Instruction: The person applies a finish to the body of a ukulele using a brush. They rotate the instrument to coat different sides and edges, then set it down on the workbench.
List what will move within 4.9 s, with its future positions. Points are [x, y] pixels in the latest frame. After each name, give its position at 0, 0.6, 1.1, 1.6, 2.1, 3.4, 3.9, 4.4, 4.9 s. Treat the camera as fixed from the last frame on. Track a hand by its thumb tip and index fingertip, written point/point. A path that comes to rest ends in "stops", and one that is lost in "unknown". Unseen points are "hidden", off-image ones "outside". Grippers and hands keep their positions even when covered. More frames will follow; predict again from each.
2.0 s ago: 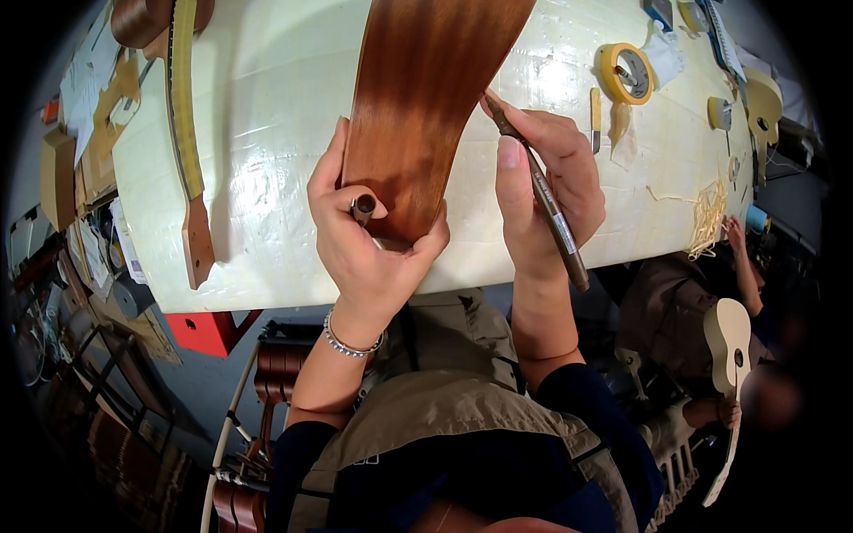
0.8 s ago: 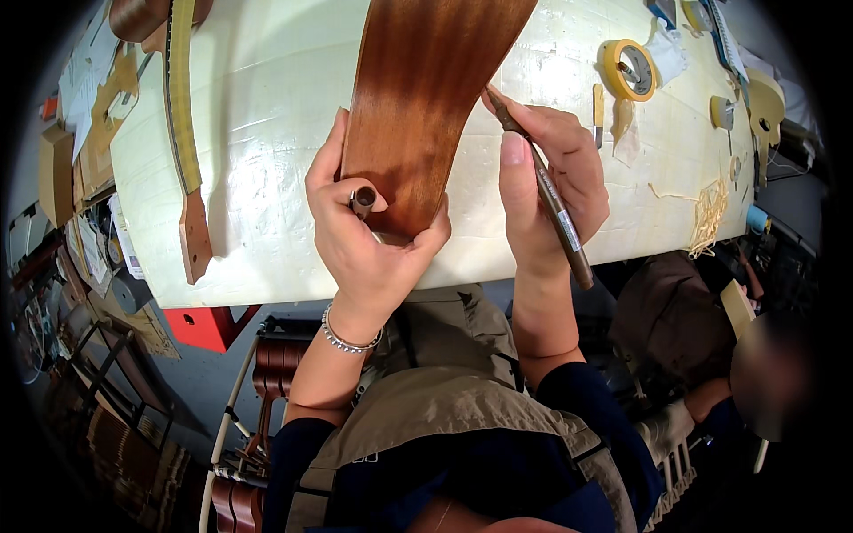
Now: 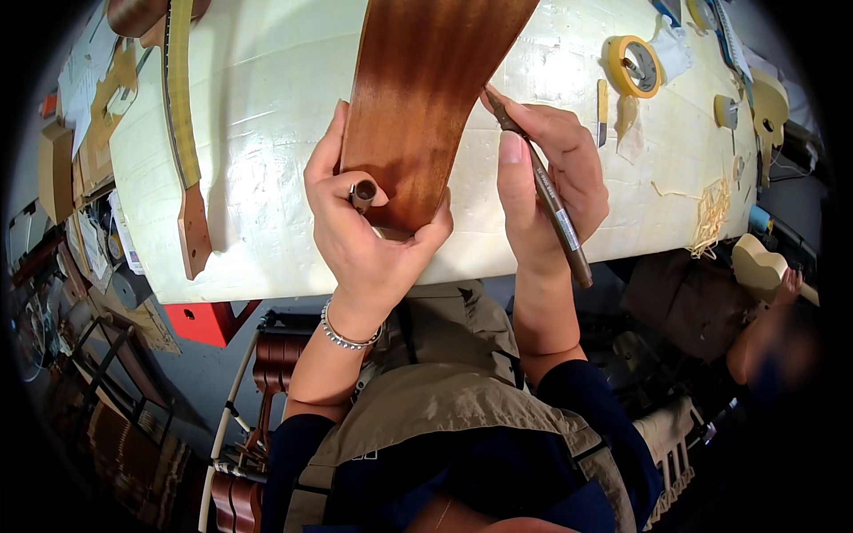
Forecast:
brown ukulele with dark fretboard: [418, 88] [419, 88] [458, 98] [428, 108] [428, 108] [317, 360] [353, 336] [350, 323] [356, 316]
brown touch-up marker pen: [542, 185] [537, 196] [620, 251] [599, 287] [593, 291] [656, 243] stops
brown marker cap: [363, 195] [364, 195] [341, 196] [423, 295] [505, 292] [647, 282] stops
left hand: [439, 192]/[371, 182] [438, 190]/[373, 182] [412, 231]/[343, 199] [456, 346]/[417, 328] [508, 330]/[493, 325] [258, 326]/[265, 304] [194, 362]/[189, 319] [177, 363]/[173, 322] [166, 401]/[147, 350]
right hand: [498, 137]/[514, 110] [495, 149]/[507, 121] [609, 238]/[620, 215] [691, 357]/[571, 363] [601, 284]/[552, 314] [508, 393]/[500, 339] [491, 328]/[542, 201] [480, 294]/[544, 152] [481, 260]/[509, 148]

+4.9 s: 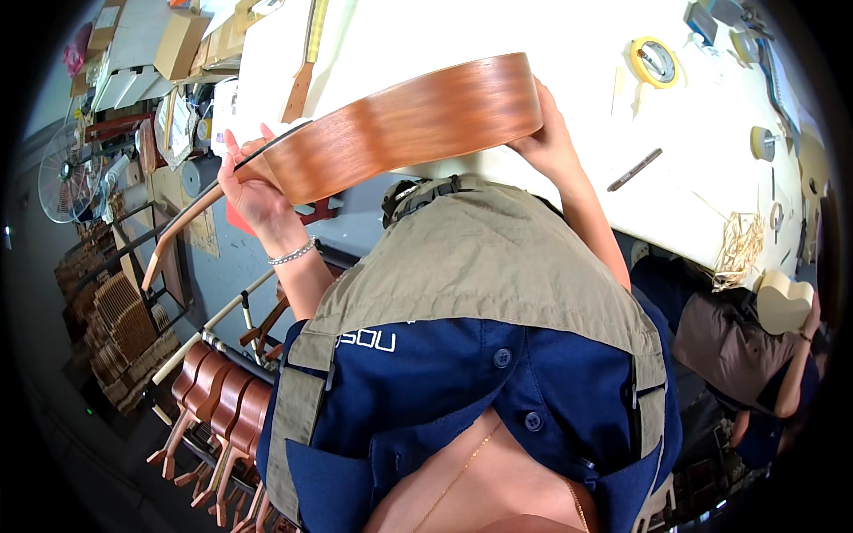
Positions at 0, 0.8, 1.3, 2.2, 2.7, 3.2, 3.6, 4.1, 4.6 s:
brown ukulele with dark fretboard: [386, 131] [415, 123] [435, 54] [484, 42] [484, 42] [508, 34] [508, 31] [509, 33] hidden
brown touch-up marker pen: [636, 169] [636, 169] [643, 164] [534, 196] [623, 150] [613, 83] [594, 58] [598, 53] [598, 51]
brown marker cap: [616, 185] [616, 185] [616, 185] [491, 117] [358, 76] [432, 46] [431, 50] [429, 53] hidden
left hand: [225, 155]/[231, 131] [275, 146]/[290, 131] [355, 128]/[373, 125] [475, 198]/[459, 182] [397, 96]/[376, 86] [477, 70]/[442, 59] stops
right hand: [484, 136]/[512, 64] [511, 124]/[545, 49] [637, 150]/[662, 154] [492, 169]/[482, 195] [619, 128]/[611, 107] [596, 62]/[606, 46] [571, 39]/[586, 28] [579, 29]/[586, 22] [577, 27]/[584, 20]

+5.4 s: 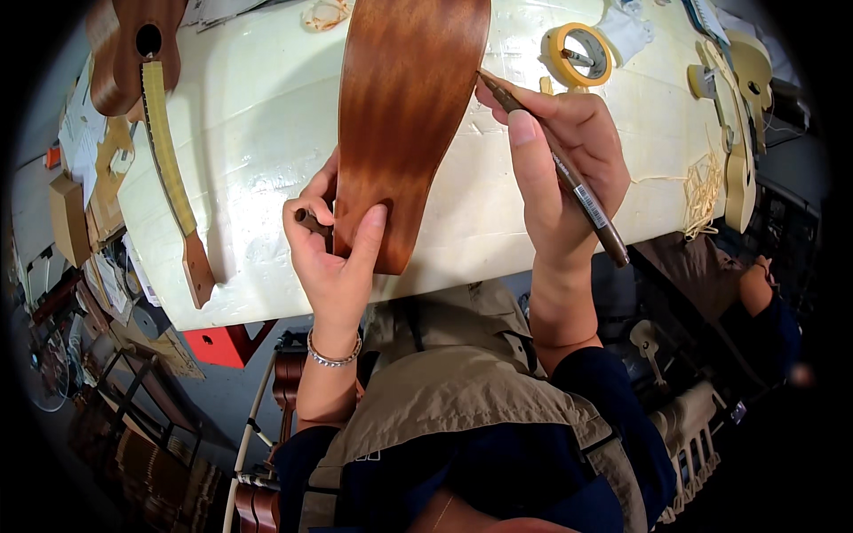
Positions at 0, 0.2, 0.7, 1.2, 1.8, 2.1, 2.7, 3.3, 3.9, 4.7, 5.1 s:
brown ukulele with dark fretboard: hidden hidden [403, 129] [403, 130] [400, 132] [399, 133] [397, 137] [396, 141] [395, 147] stops
brown touch-up marker pen: [557, 167] [557, 173] [558, 168] [555, 175] [551, 183] [537, 200] [530, 206] [517, 218] [511, 223] [504, 230] [500, 236]
right hand: [510, 117]/[517, 94] [507, 125]/[514, 101] [509, 119]/[517, 99] [506, 129]/[514, 101] [504, 137]/[514, 115] [491, 157]/[500, 134] [484, 169]/[494, 143] [477, 183]/[485, 158] [470, 191]/[478, 168] [463, 198]/[470, 175] [459, 207]/[466, 185]

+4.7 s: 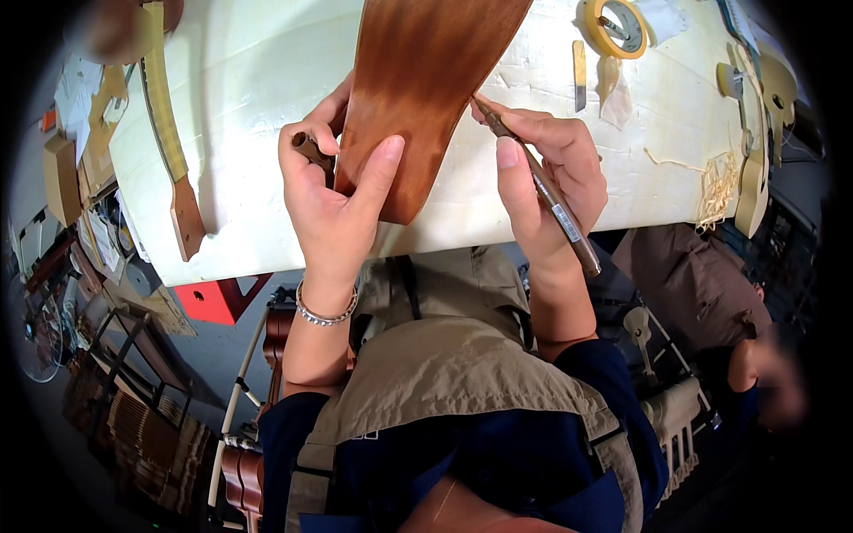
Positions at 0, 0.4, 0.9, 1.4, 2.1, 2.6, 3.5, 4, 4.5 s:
brown ukulele with dark fretboard: [417, 87] [417, 87] [418, 88] [390, 74] [365, 56] [378, 77] [378, 77] [377, 62] [382, 126]
brown touch-up marker pen: [538, 184] [532, 190] [526, 215] [614, 186] [702, 142] [669, 217] [567, 303] [625, 131] [627, 143]
brown marker cap: [309, 148] [309, 147] [311, 144] [299, 157] [285, 189] [439, 274] [501, 318] [612, 156] [611, 167]
small dark brown lump: hidden [592, 158] [592, 158] [592, 158] [695, 125] [712, 123] stops
left hand: [396, 140]/[334, 142] [394, 141]/[335, 143] [394, 139]/[331, 143] [368, 141]/[313, 143] [320, 147]/[292, 156] [449, 248]/[440, 244] [515, 296]/[483, 291] [318, 224]/[336, 192] [233, 345]/[213, 320]
right hand: [495, 143]/[506, 118] [489, 153]/[499, 129] [481, 178]/[488, 157] [582, 164]/[606, 166] [687, 123]/[695, 132] [643, 165]/[617, 135] [534, 232]/[508, 271] [630, 136]/[635, 110] [484, 90]/[479, 38]

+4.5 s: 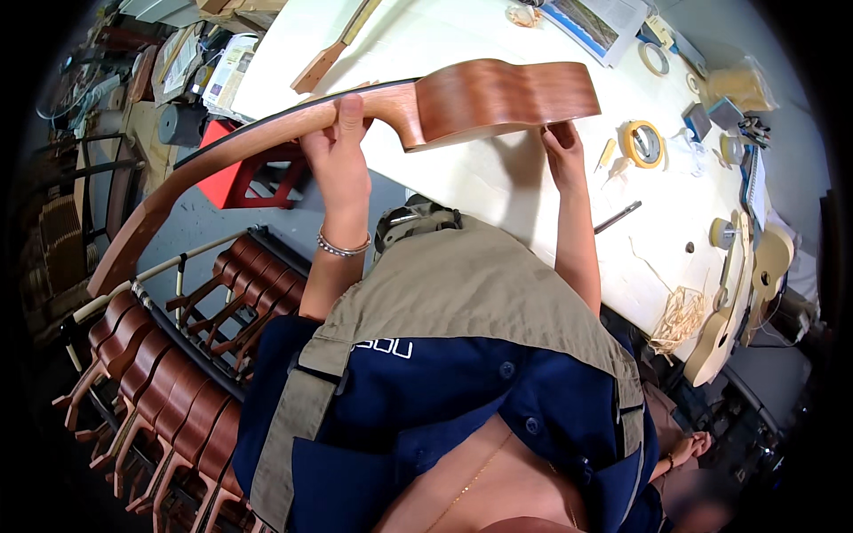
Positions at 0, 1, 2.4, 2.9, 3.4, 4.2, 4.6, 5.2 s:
brown ukulele with dark fretboard: [486, 101] [444, 114] [463, 121] [505, 149] [527, 152] [536, 194] [584, 257] [580, 215]
small metal scraper blade: [641, 147] [641, 147] [641, 147] [641, 147] [641, 147] [641, 147] [638, 145] [584, 98]
left hand: [347, 99]/[335, 89] [280, 105]/[301, 92] [296, 83]/[321, 57] [387, 106]/[414, 68] [436, 110]/[448, 74] [403, 52]/[418, 61] [544, 129]/[547, 137] [578, 176]/[564, 157]
right hand: [543, 133]/[556, 108] [601, 164]/[556, 130] [558, 181]/[558, 151] [558, 191]/[564, 162] [560, 186]/[560, 162] [609, 254]/[622, 222] [638, 153]/[640, 143] [592, 111]/[583, 96]

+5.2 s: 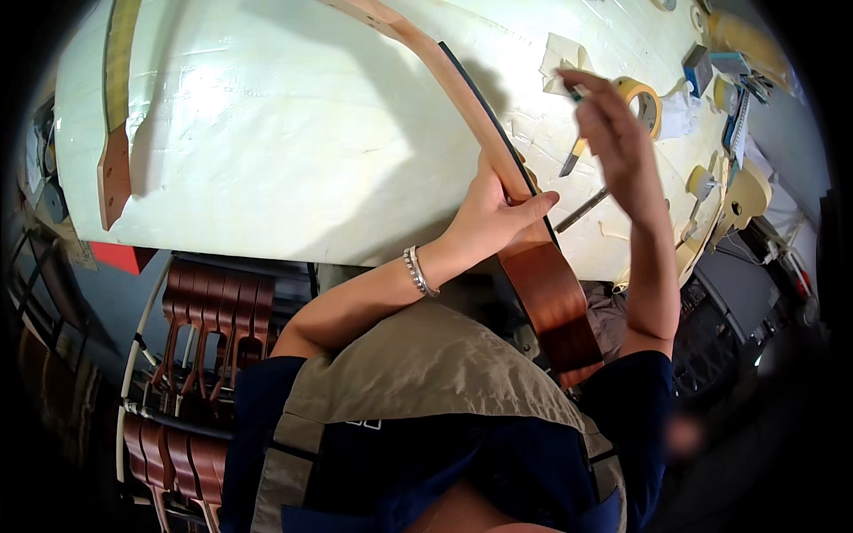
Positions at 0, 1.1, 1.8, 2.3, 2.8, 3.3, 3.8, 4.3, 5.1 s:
small metal scraper blade: [574, 92] [499, 121] [486, 97] [555, 151] [633, 115] stops
off-white wiping tissue: [562, 61] [562, 61] [562, 61] [562, 61] [562, 61] [494, 115] [461, 45] [460, 54] outside
left hand: [547, 200]/[523, 161] [563, 210]/[532, 139] [560, 205]/[528, 149] [548, 200]/[523, 155] [536, 195]/[514, 162] [538, 197]/[515, 149] [544, 197]/[520, 148] [549, 192]/[521, 139] [541, 186]/[518, 169]
right hand: [582, 111]/[567, 76] [486, 120]/[498, 103] [472, 86]/[475, 69] [536, 123]/[541, 108] [622, 101]/[628, 94] [495, 137]/[518, 124] [441, 85]/[486, 85] [439, 56]/[483, 65] outside

